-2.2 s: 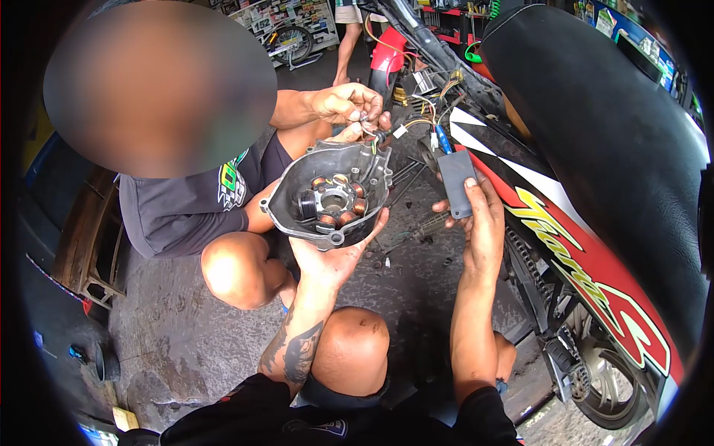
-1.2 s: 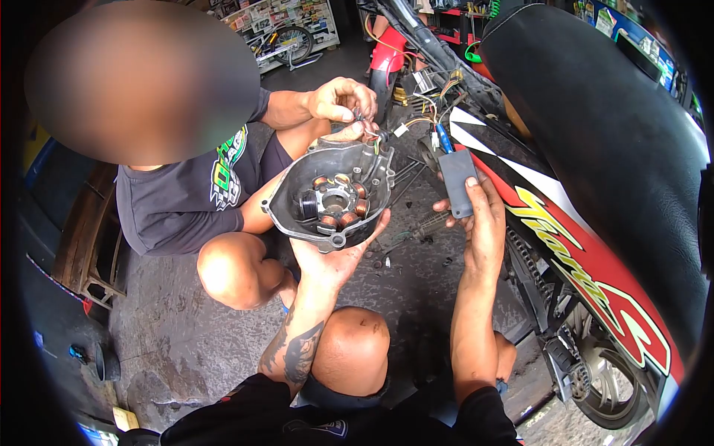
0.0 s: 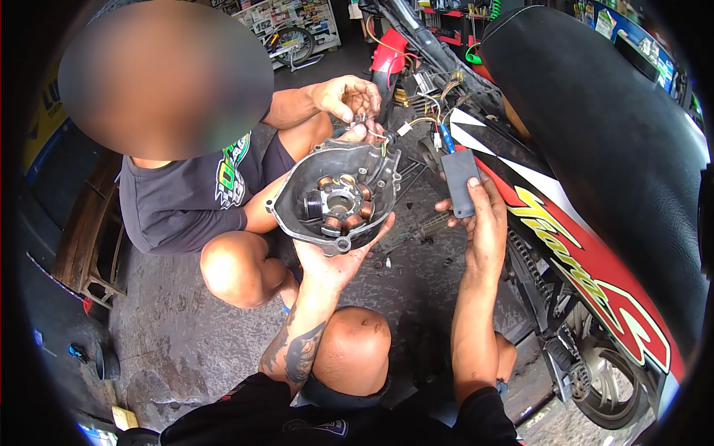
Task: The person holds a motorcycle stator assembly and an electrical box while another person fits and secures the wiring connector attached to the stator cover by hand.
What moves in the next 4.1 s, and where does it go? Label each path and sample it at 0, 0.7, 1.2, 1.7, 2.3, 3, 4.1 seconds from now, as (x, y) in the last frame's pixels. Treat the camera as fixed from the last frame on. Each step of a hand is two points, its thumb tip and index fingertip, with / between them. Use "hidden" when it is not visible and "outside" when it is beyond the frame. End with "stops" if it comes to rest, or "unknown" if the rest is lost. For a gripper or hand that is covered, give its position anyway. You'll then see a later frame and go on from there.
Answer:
left hand: (302, 198)/(348, 180) (303, 197)/(346, 181) (303, 198)/(349, 183) (307, 199)/(349, 182) (305, 199)/(348, 184) (314, 200)/(355, 180) (303, 198)/(362, 184)

